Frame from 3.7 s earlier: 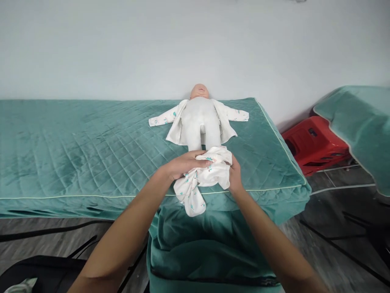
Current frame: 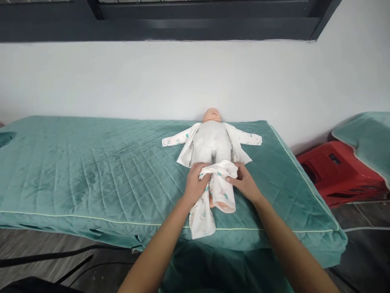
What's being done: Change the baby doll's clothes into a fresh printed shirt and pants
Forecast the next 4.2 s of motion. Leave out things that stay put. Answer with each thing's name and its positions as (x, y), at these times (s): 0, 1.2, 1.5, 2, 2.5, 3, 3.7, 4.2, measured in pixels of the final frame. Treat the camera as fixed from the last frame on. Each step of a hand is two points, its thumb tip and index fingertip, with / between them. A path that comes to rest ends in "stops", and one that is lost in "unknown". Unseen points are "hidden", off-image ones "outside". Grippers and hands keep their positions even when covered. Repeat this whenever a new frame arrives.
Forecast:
white printed baby pants: (211, 189) (214, 168) (212, 166) (206, 165) (205, 169) (209, 170) (210, 181) (213, 179)
left hand: (208, 172)/(210, 167) (210, 147)/(214, 145) (209, 152)/(209, 147) (204, 153)/(202, 154) (202, 145)/(200, 149) (206, 158)/(202, 156) (203, 176)/(204, 178) (204, 165)/(207, 168)
right hand: (227, 177)/(230, 169) (229, 149)/(231, 148) (227, 149)/(228, 140) (207, 144)/(212, 149) (203, 162)/(199, 158) (207, 157)/(202, 152) (207, 172)/(209, 168) (212, 164)/(211, 161)

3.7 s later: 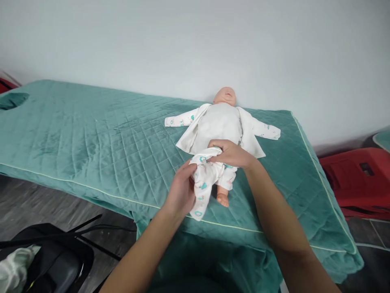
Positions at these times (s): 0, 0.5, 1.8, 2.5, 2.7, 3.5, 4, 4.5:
white printed baby pants: (209, 173) (212, 171) (208, 197) (205, 188) (202, 177) (209, 168) (209, 166) (211, 165)
left hand: (201, 166)/(202, 168) (204, 153)/(208, 158) (195, 198)/(192, 198) (192, 175)/(191, 175) (189, 160)/(192, 158) (196, 145)/(199, 142) (196, 141)/(198, 139) (194, 144)/(198, 140)
right hand: (206, 162)/(210, 157) (214, 154)/(214, 150) (207, 176)/(209, 173) (207, 176)/(213, 170) (209, 168)/(214, 165) (218, 145)/(219, 146) (212, 153)/(214, 152) (218, 147)/(219, 145)

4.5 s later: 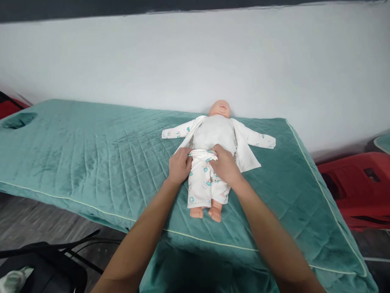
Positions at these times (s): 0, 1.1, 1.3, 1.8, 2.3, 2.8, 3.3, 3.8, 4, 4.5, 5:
white printed baby pants: (206, 177) (207, 181) (207, 175) (208, 164) (208, 167) (207, 168) (209, 170) stops
left hand: (189, 156)/(193, 152) (210, 169)/(206, 170) (213, 148)/(208, 157) (196, 127)/(193, 137) (197, 135)/(193, 143) (193, 146)/(189, 146) (192, 146)/(193, 142) (193, 148)/(194, 146) (193, 149)/(194, 147) (192, 151)/(193, 150) (194, 150)/(199, 147)
right hand: (212, 159)/(213, 158) (216, 146)/(216, 156) (215, 147)/(217, 156) (234, 136)/(235, 135) (229, 136)/(233, 135) (228, 138)/(232, 136) (231, 144)/(231, 141) (229, 150)/(233, 146) (235, 146)/(235, 143) (233, 149)/(235, 148) (229, 146)/(235, 143)

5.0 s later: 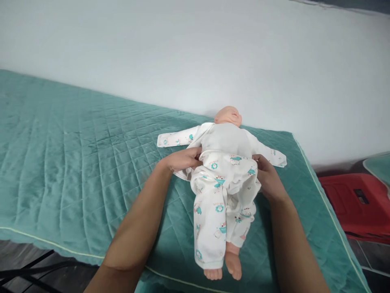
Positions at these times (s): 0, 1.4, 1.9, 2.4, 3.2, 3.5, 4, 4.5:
left hand: (202, 167)/(208, 163) (204, 165)/(212, 160) (205, 164)/(212, 158) (204, 162)/(212, 157) (217, 157)/(218, 154) (212, 160)/(216, 155) (201, 147)/(203, 145) (213, 158)/(216, 156)
right hand: (245, 168)/(251, 163) (247, 171)/(247, 168) (241, 174)/(244, 172) (243, 167)/(243, 164) (244, 162)/(247, 162) (244, 165)/(245, 162) (248, 162)/(250, 157) (246, 165)/(248, 161)

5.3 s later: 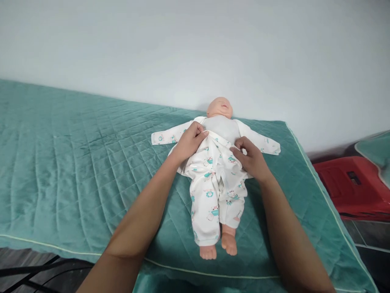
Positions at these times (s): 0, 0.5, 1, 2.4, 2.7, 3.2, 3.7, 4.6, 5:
left hand: (208, 133)/(203, 135) (205, 130)/(200, 134) (201, 131)/(196, 134) (192, 145)/(196, 142) (193, 144)/(197, 144) (197, 146)/(206, 140) (199, 140)/(202, 137) (198, 146)/(202, 143) (202, 148)/(205, 145)
right hand: (233, 148)/(239, 152) (229, 132)/(234, 136) (239, 139)/(241, 138) (241, 144)/(241, 142) (239, 146)/(241, 149) (235, 146)/(231, 142) (237, 140)/(232, 143) (237, 150)/(239, 148) (234, 150)/(233, 150)

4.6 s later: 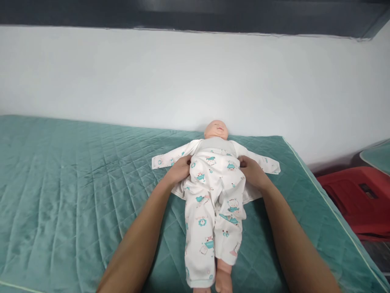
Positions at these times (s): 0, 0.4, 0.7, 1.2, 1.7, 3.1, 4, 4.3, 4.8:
white printed baby pants: (214, 203) (215, 205) (217, 205) (218, 206) (218, 204) (217, 195) (218, 203) (218, 207) (218, 203)
left hand: (198, 169)/(201, 164) (202, 171)/(204, 167) (207, 168)/(207, 162) (204, 162)/(206, 160) (193, 160)/(198, 160) (199, 149)/(205, 147) (195, 271)/(201, 268) (191, 292)/outside (220, 288)/(226, 275)
right hand: (236, 170)/(238, 168) (234, 170)/(232, 169) (229, 169)/(226, 166) (230, 165)/(226, 164) (238, 156)/(237, 156) (229, 151)/(225, 147) (218, 275)/(214, 279) (221, 292)/outside (243, 265)/(241, 256)

